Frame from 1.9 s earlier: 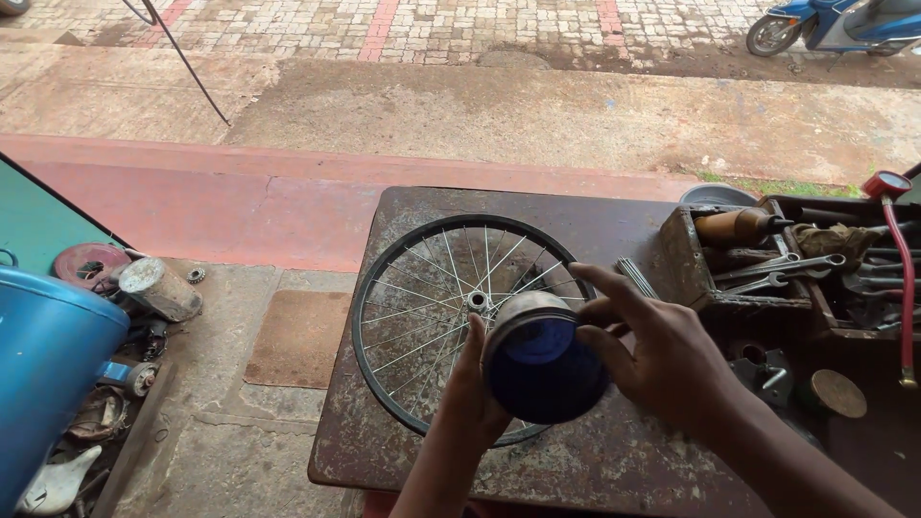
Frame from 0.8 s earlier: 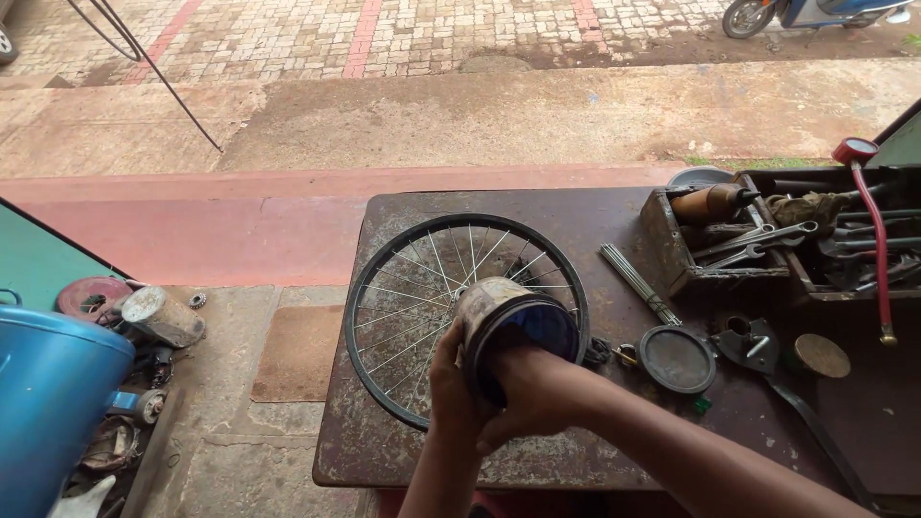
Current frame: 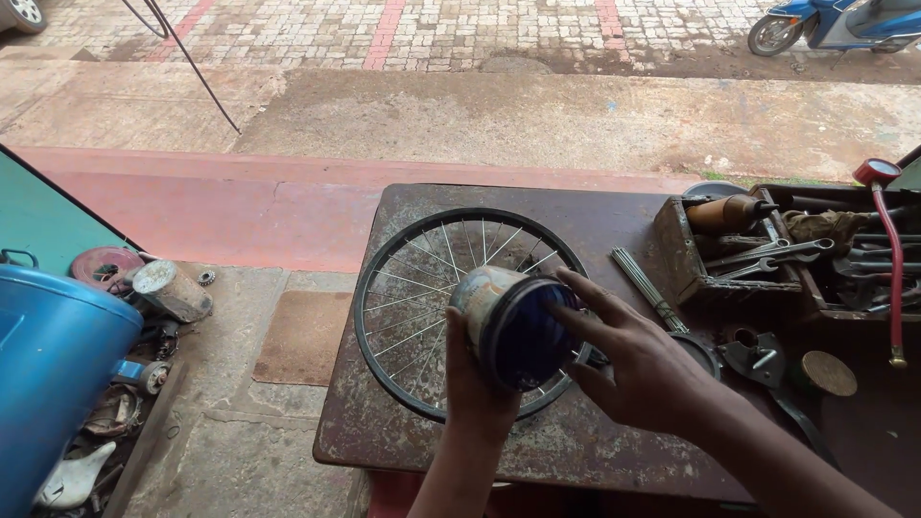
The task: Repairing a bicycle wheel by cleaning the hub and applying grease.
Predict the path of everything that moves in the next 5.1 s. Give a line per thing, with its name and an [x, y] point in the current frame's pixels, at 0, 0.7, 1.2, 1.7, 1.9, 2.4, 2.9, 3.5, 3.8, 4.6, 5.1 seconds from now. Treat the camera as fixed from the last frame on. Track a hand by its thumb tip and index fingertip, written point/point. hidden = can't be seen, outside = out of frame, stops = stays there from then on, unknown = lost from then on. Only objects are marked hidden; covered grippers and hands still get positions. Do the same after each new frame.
grease tub with blue interior: [514, 325] [504, 319] [508, 320] [524, 312] [523, 312] [515, 308] [513, 292] [513, 293] [537, 288] [544, 268] [536, 263]
left hand: [441, 312]/[501, 288] [446, 310]/[472, 298] [437, 309]/[491, 282] [468, 301]/[517, 283] [464, 303]/[517, 286] [448, 292]/[500, 273] [448, 290]/[473, 274] [440, 290]/[488, 263] [466, 294]/[517, 265] [465, 268]/[525, 237] [461, 261]/[521, 228]
right hand: [566, 372]/[537, 295] [620, 382]/[560, 349] [586, 369]/[550, 316] [541, 349]/[533, 338] [542, 358]/[535, 350] [599, 358]/[563, 307] [581, 389]/[553, 340] [667, 306]/[622, 282] [657, 307]/[622, 279] [646, 275]/[609, 249] [649, 276]/[611, 258]

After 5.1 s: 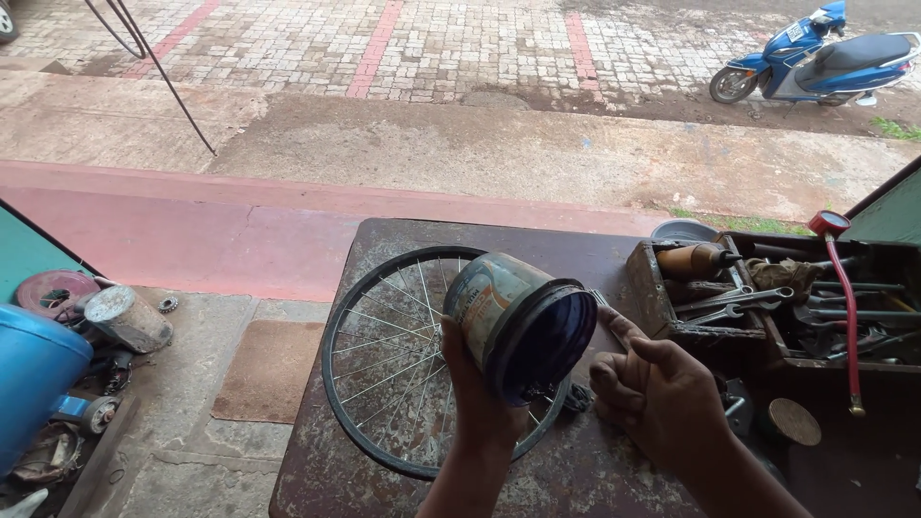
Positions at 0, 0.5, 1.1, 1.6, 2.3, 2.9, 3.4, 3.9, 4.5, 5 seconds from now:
grease tub with blue interior: [521, 324] [509, 307] [486, 292] [515, 292] [505, 274] [510, 280] [505, 283] [519, 312] [606, 356] [635, 316]
left hand: [441, 321]/[505, 284] [435, 308]/[489, 277] [423, 306]/[450, 289] [441, 290]/[487, 264] [435, 284]/[472, 259] [437, 277]/[473, 255] [432, 284]/[477, 261] [444, 301]/[494, 285] [539, 343]/[591, 345] [528, 371]/[515, 370]
right hand: [636, 339]/[596, 316] [614, 377]/[610, 305] [618, 374]/[550, 318] [582, 360]/[543, 298] [581, 387]/[557, 298] [564, 380]/[543, 315] [576, 383]/[559, 318] [571, 403]/[545, 362] [658, 366]/[669, 334] [653, 328]/[669, 303]

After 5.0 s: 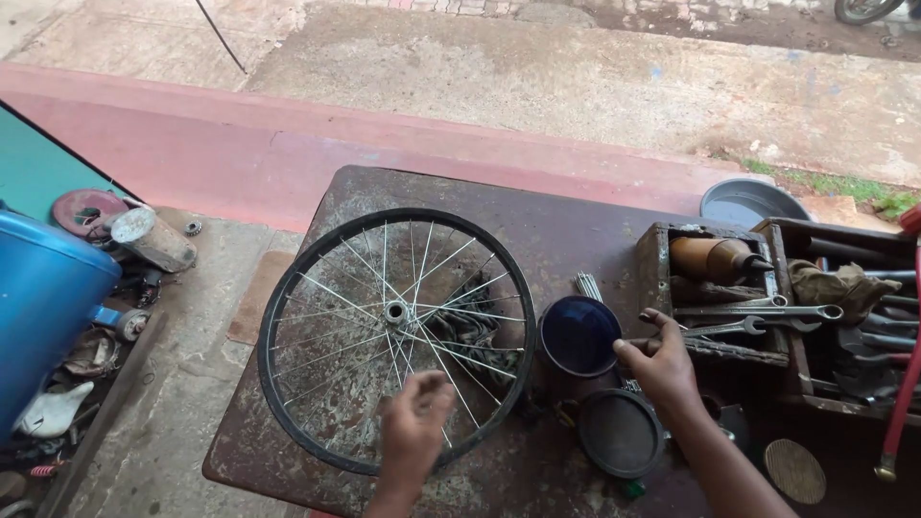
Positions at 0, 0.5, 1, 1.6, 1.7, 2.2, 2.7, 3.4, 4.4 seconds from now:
black-rimmed spoked bicycle wheel: [397, 331] [403, 329] [352, 288] [370, 305] [369, 306] [360, 310] [354, 307] [362, 300] [339, 308]
left hand: [444, 386]/[438, 377] [292, 382]/[298, 399] [197, 382]/[183, 400] [226, 394]/[211, 417] [223, 392]/[208, 417] [212, 400]/[197, 426] [200, 391]/[187, 414] [199, 369]/[180, 389] [214, 241]/[174, 226]
right hand: [618, 344]/[650, 312] [550, 400]/[550, 367] [517, 392]/[509, 351] [444, 385]/[436, 316] [442, 389]/[435, 318] [418, 399]/[410, 323] [432, 379]/[421, 334] [424, 368]/[421, 300] [431, 379]/[412, 311]

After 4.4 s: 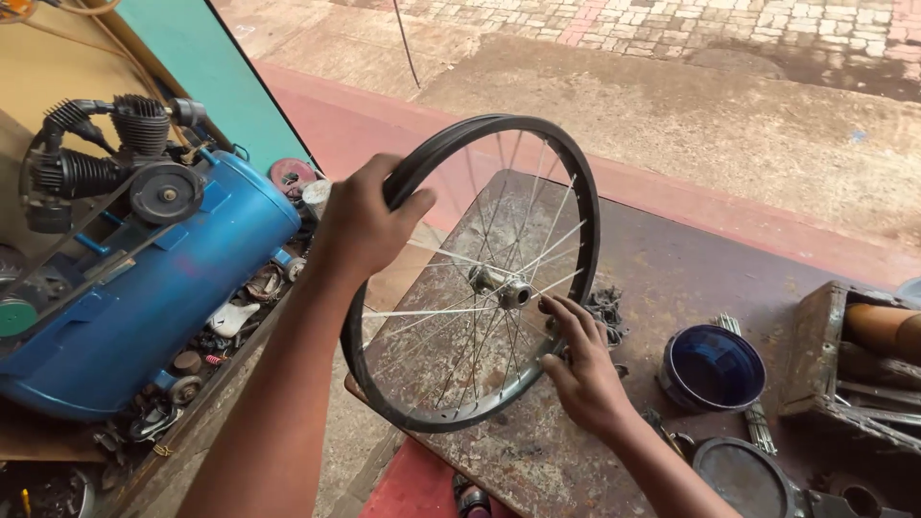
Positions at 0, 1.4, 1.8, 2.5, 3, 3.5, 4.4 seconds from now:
black-rimmed spoked bicycle wheel: [486, 279] [496, 279] [497, 281] [486, 274] [478, 283] [512, 263] [508, 259]
left hand: [426, 196]/[402, 181] [457, 184]/[435, 157] [458, 185]/[434, 157] [405, 346]/[349, 297] [401, 218]/[389, 168] [468, 147]/[485, 114] [472, 143]/[488, 113]
right hand: [550, 360]/[548, 296] [556, 349]/[546, 291] [564, 351]/[571, 300] [603, 375]/[601, 330] [589, 349]/[559, 310] [547, 345]/[558, 277] [548, 342]/[543, 281]

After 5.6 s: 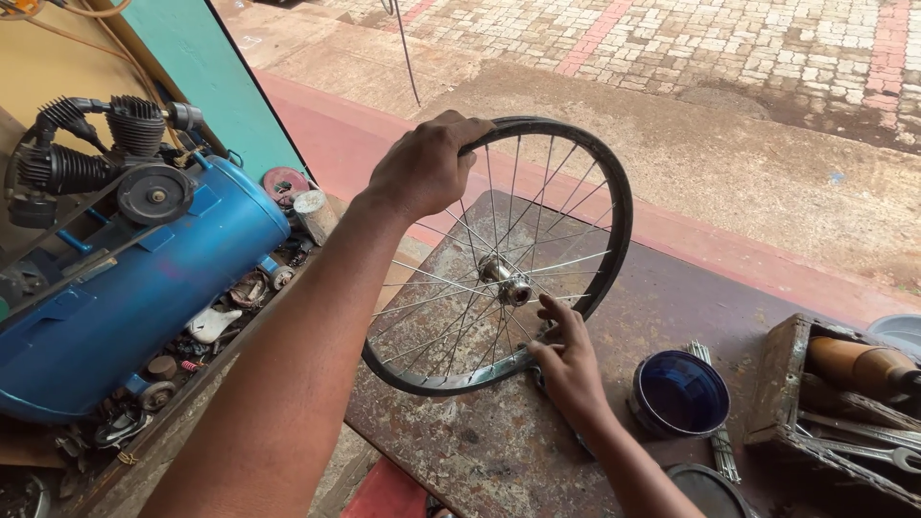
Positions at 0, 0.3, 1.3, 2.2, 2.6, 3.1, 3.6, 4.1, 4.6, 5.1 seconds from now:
black-rimmed spoked bicycle wheel: [499, 268] [497, 267] [471, 272] [472, 267] [479, 268] [479, 262] [476, 259] [472, 258] [474, 258] [460, 259]
left hand: [470, 153]/[489, 127] [467, 148]/[486, 124] [452, 149]/[475, 124] [460, 141]/[492, 125] [466, 144]/[489, 125] [463, 140]/[485, 120] [456, 142]/[478, 118] [458, 141]/[482, 118] [461, 145]/[485, 121] [437, 152]/[462, 128]
right hand: [531, 344]/[538, 299] [509, 351]/[545, 285] [516, 353]/[509, 292] [497, 352]/[524, 291] [510, 350]/[528, 288] [498, 338]/[515, 274] [523, 351]/[510, 286] [539, 326]/[506, 283] [507, 339]/[505, 288] [469, 327]/[477, 301]

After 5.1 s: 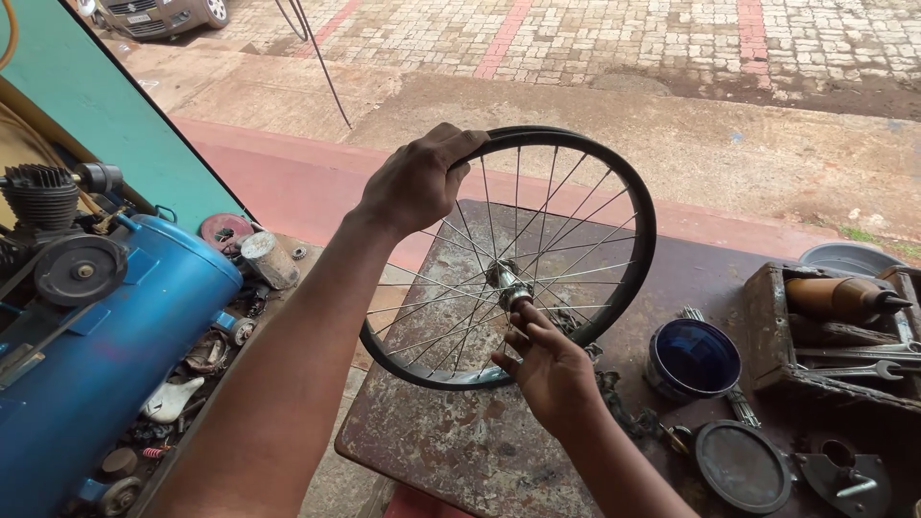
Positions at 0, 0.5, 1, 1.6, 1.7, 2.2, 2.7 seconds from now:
black-rimmed spoked bicycle wheel: [507, 269] [494, 276] [469, 279] [474, 275] [467, 282] [458, 267] [458, 262]
left hand: [463, 164]/[486, 136] [445, 170]/[467, 141] [406, 185]/[423, 154] [363, 232]/[353, 203] [371, 215]/[362, 196] [364, 177]/[352, 182] [374, 173]/[361, 179]
right hand: [519, 336]/[513, 309] [490, 360]/[505, 311] [538, 318]/[539, 311] [529, 268]/[560, 241] [506, 273]/[536, 235] [514, 334]/[517, 292] [516, 315]/[481, 280]

